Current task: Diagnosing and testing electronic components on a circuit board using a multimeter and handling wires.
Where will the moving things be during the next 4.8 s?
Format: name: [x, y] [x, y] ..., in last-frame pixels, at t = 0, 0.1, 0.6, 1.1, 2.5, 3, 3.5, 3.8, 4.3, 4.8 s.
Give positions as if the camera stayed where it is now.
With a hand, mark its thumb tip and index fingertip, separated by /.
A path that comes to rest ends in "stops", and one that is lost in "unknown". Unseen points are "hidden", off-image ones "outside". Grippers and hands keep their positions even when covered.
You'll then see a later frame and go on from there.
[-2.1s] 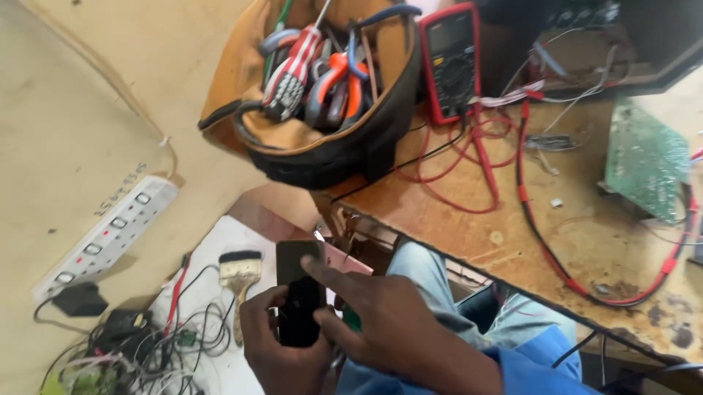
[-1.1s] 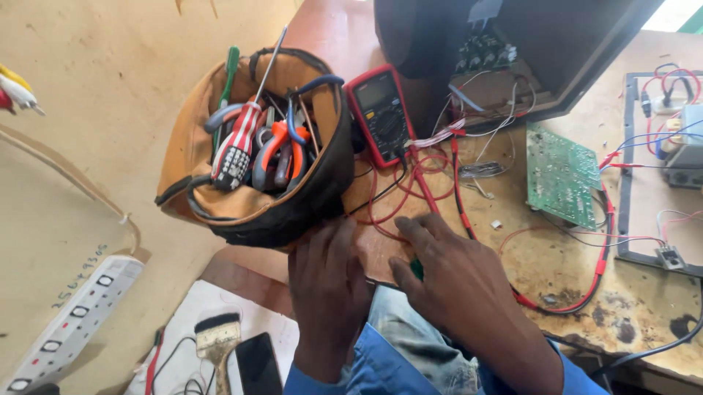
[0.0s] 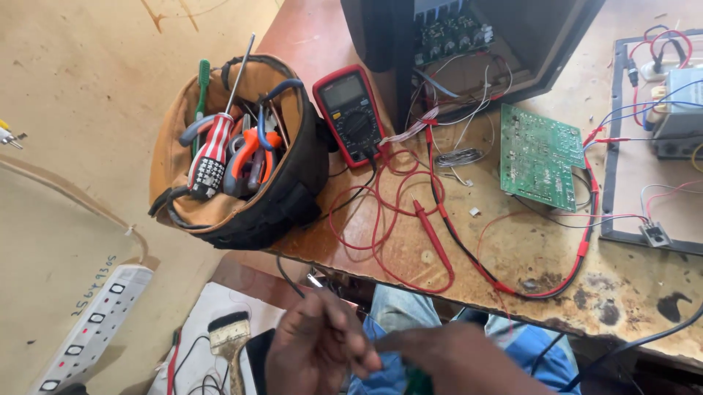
green power plug: [417, 381] [402, 388] [469, 294] hidden hidden hidden hidden hidden hidden hidden
red digital multimeter: [350, 116] [350, 116] [350, 116] [350, 116] [362, 107] [359, 105] [359, 108] [358, 107] [359, 105] [352, 112]
black test probe with lead: [330, 320] [361, 364] [460, 251] hidden [423, 196] [421, 203] [417, 205] [417, 206] [427, 222] [437, 251]
left hand: [313, 301]/[342, 323] [299, 287]/[327, 308] [373, 319]/[402, 356] [152, 260]/[191, 280] [351, 131]/[367, 115] [358, 119]/[346, 109] [363, 132]/[347, 127] [354, 132]/[353, 124] [348, 128]/[346, 91] [327, 115]/[324, 80]
right hand: [429, 377]/[374, 353] [403, 389]/[363, 376] [417, 328]/[377, 285] [414, 392]/[407, 386] [396, 182]/[385, 166] [396, 186]/[383, 172] [392, 191]/[379, 178] [392, 191]/[377, 180] [399, 209]/[385, 196] [410, 242]/[399, 213]

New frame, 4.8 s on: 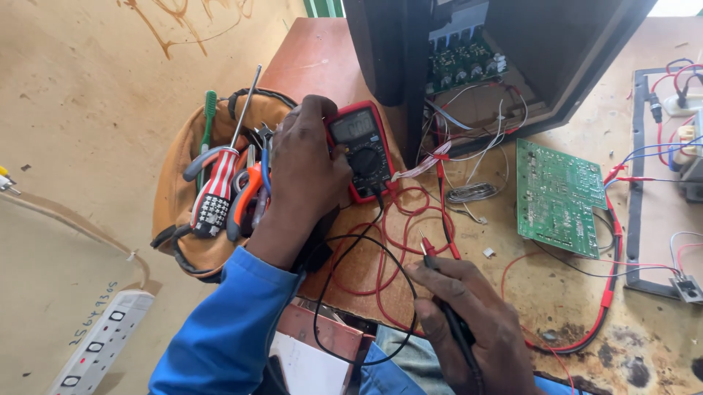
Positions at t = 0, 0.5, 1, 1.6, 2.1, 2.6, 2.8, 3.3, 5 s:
green power plug: hidden hidden hidden hidden hidden hidden hidden [448, 358] outside
black test probe with lead: [453, 316] [424, 381] [444, 380] [452, 332] [455, 317] [459, 314] [449, 326] [419, 335] outside
left hand: [335, 153]/[332, 119] [336, 153]/[334, 120] [338, 153]/[335, 121] [337, 152]/[333, 119] [337, 156]/[333, 121] [339, 156]/[334, 119] [323, 132]/[309, 92] [404, 337]/[422, 300] outside/[551, 393]
right hand: [423, 305]/[411, 268] [394, 376]/[378, 341] [411, 371]/[394, 337] [421, 321]/[405, 292] [427, 309]/[414, 282] [428, 306]/[419, 278] [418, 325]/[410, 288] [409, 368]/[399, 345] outside

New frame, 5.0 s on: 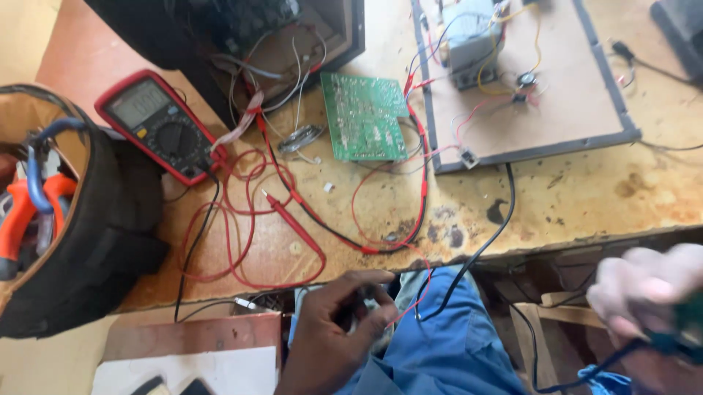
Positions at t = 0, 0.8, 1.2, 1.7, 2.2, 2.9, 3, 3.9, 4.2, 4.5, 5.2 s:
green power plug: [672, 329] [431, 206] [428, 213] [478, 231] [535, 259] [590, 260] [599, 259] hidden hidden hidden hidden
black test probe with lead: [358, 313] [377, 299] [341, 277] [367, 244] [403, 231] [409, 219] [414, 217] [408, 223] [407, 226] [411, 226] [411, 219]
thin red wire: [354, 208] [341, 209] [326, 206] [347, 198] [372, 198] [409, 183] [410, 184] [374, 211] [379, 201] [378, 201] [370, 200]
thin black wire: [406, 172] [406, 172] [379, 215] [414, 215] [461, 193] [454, 203] [466, 205] [464, 204] [467, 203] [472, 197] [461, 198]
left hand: [390, 307]/[393, 280] [415, 296]/[420, 283] [374, 272]/[382, 262] [397, 235]/[405, 240] [436, 223]/[449, 233] [434, 216]/[438, 229] [440, 215]/[441, 225] [440, 217]/[450, 230] [439, 220]/[450, 230] [449, 224]/[461, 232] [445, 222]/[455, 222]
right hand: [672, 308]/[677, 316] [402, 204]/[404, 172] [399, 218]/[414, 209] [433, 232]/[438, 227] [493, 259]/[500, 221] [582, 268]/[599, 252] [589, 263]/[609, 250] [576, 250]/[604, 235] [562, 247]/[601, 241] [570, 286]/[605, 273] [444, 244]/[453, 242]

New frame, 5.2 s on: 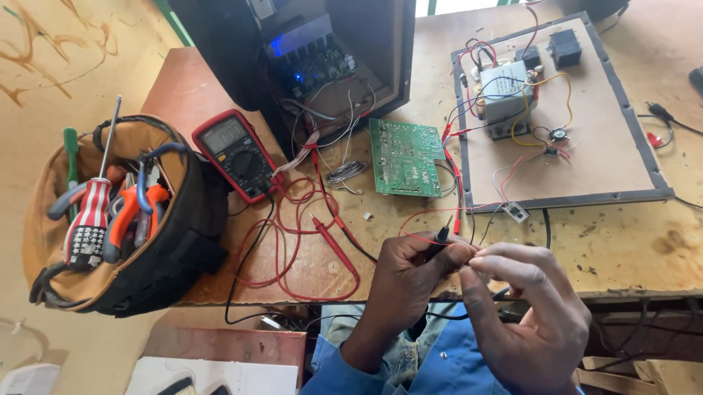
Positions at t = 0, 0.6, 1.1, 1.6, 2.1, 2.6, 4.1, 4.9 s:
black test probe with lead: [437, 245] [424, 234] [423, 257] [430, 262] [433, 283] [445, 270] [486, 215] [480, 229]
red test probe with lead: [334, 246] [334, 246] [334, 246] [334, 246] [334, 246] [334, 246] [334, 246] [308, 229]
thin red wire: [402, 226] [402, 224] [401, 231] [433, 242] [433, 265] [401, 214] [385, 244] [385, 244]
thin black wire: [485, 232] [476, 234] [473, 239] [472, 237] [462, 233] [465, 236] [446, 227] [458, 235]
left hand: [468, 250]/[478, 252] [446, 224]/[464, 233] [443, 219]/[458, 225] [420, 201]/[451, 212] [410, 201]/[431, 206] [432, 265]/[450, 227] [418, 241]/[429, 233] [312, 220]/[302, 199]
right hand: [465, 267]/[472, 265] [421, 273]/[431, 258] [423, 290]/[427, 275] [430, 290]/[427, 253] [441, 312]/[438, 304] [444, 296]/[441, 284] [475, 207]/[461, 218] [474, 213]/[458, 222]

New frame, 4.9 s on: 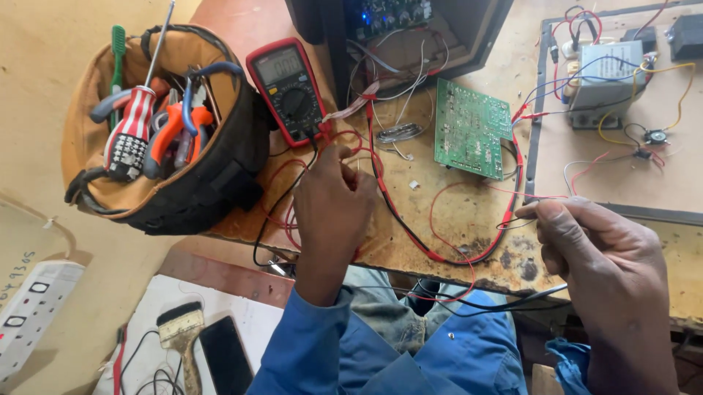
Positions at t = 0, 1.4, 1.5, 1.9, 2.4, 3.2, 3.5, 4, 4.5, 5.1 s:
black test probe with lead: [549, 223] [502, 228] [502, 227] [504, 226] [504, 224] [501, 230] [490, 236] [486, 244] [489, 241] [511, 244]
red test probe with lead: [351, 187] hidden hidden hidden hidden [311, 223] [370, 317] [383, 321] [380, 308] [374, 283]
thin red wire: [432, 214] [432, 214] [432, 214] [432, 214] [432, 214] [432, 214] [432, 226] [431, 229] [428, 218] [417, 258]
thin black wire: [521, 225] [484, 227] [484, 226] [487, 225] [488, 223] [486, 224] [477, 231] [473, 239] [551, 213] [559, 210]
left hand: [360, 178]/[351, 153] [300, 113]/[297, 105] [295, 111]/[299, 105] [298, 114]/[305, 107] [300, 110]/[307, 107] [320, 209]/[323, 208] [394, 310]/[394, 310] [405, 306]/[411, 310] [408, 295]/[409, 303] [396, 258]/[395, 264]
right hand: [548, 204]/[523, 210] [504, 209]/[481, 215] [505, 208]/[480, 215] [509, 209]/[485, 213] [508, 209]/[483, 214] [503, 210]/[482, 219] [490, 218]/[472, 227] [481, 229]/[466, 236] [491, 228]/[472, 230] [506, 226]/[494, 226]

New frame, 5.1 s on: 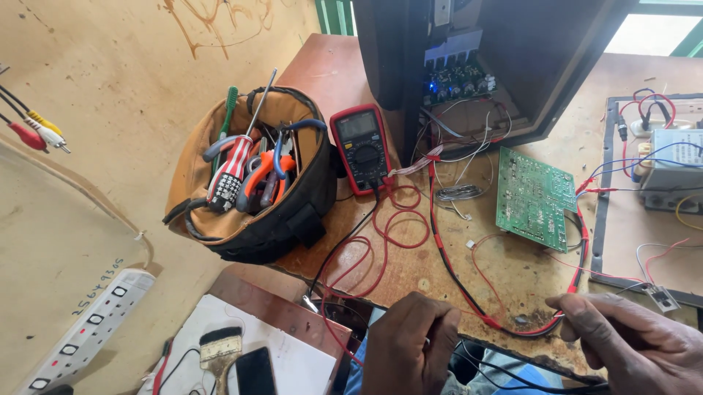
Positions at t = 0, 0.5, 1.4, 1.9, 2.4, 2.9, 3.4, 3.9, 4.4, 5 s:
black test probe with lead: [573, 316] [569, 316] [573, 317] [572, 313] [567, 311] [560, 309] [555, 311] [561, 315] [568, 319] [553, 313]
red test probe with lead: [428, 335] [430, 332] [431, 327] [429, 321] [426, 315] [424, 307] [423, 303] [421, 301] stops
left hand: [455, 312]/[452, 319] [452, 311]/[451, 312] [455, 310]/[452, 312] [453, 303]/[450, 308] [449, 296]/[447, 306] [448, 292]/[447, 303] stops
right hand: [569, 296]/[555, 294] [567, 302]/[555, 297] [576, 301]/[560, 300] [577, 300]/[558, 299] [571, 295]/[551, 301] [564, 292]/[546, 298] [556, 298]/[548, 294] [543, 298]/[534, 309] [537, 298]/[528, 312] [538, 294]/[530, 314]

